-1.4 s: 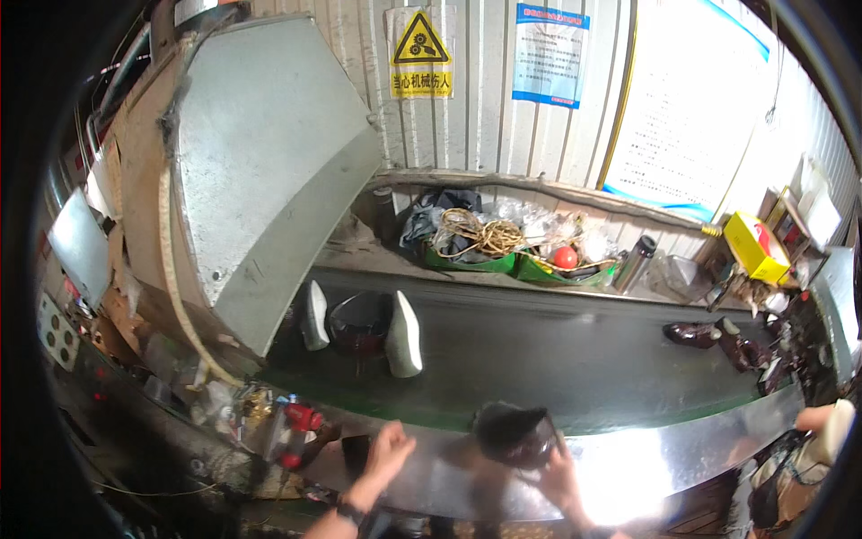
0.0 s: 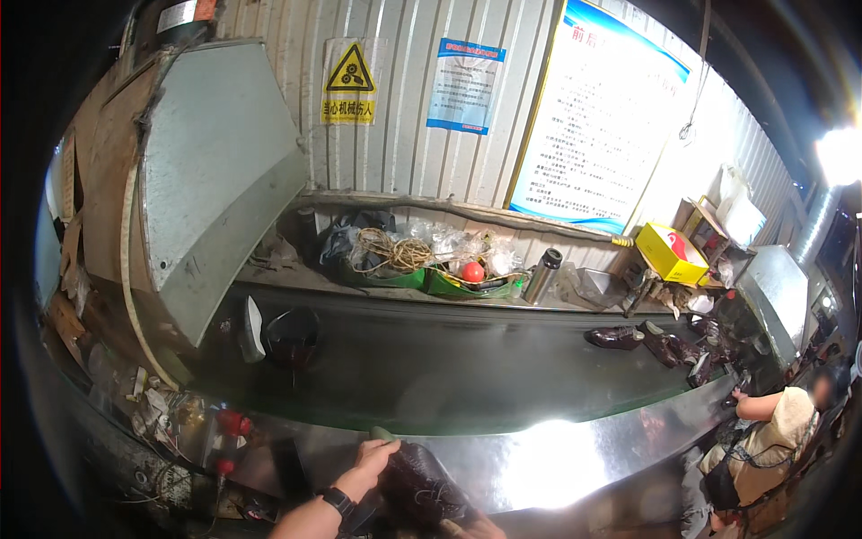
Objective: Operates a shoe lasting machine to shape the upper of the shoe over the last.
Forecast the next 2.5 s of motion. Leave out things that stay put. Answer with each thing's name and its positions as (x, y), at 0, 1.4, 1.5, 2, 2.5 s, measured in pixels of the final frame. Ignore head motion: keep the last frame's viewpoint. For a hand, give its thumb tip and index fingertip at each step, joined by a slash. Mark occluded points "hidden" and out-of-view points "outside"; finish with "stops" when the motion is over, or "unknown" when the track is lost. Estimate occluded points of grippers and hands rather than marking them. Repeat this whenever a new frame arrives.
dark brown leather shoe on a last: (423, 485) (396, 532) outside hidden hidden
left hand: (399, 441)/(401, 447) (345, 480)/(332, 486) (308, 500)/(298, 506) unknown
right hand: outside/(453, 520) (435, 498)/(420, 490) (380, 529)/(374, 510) unknown

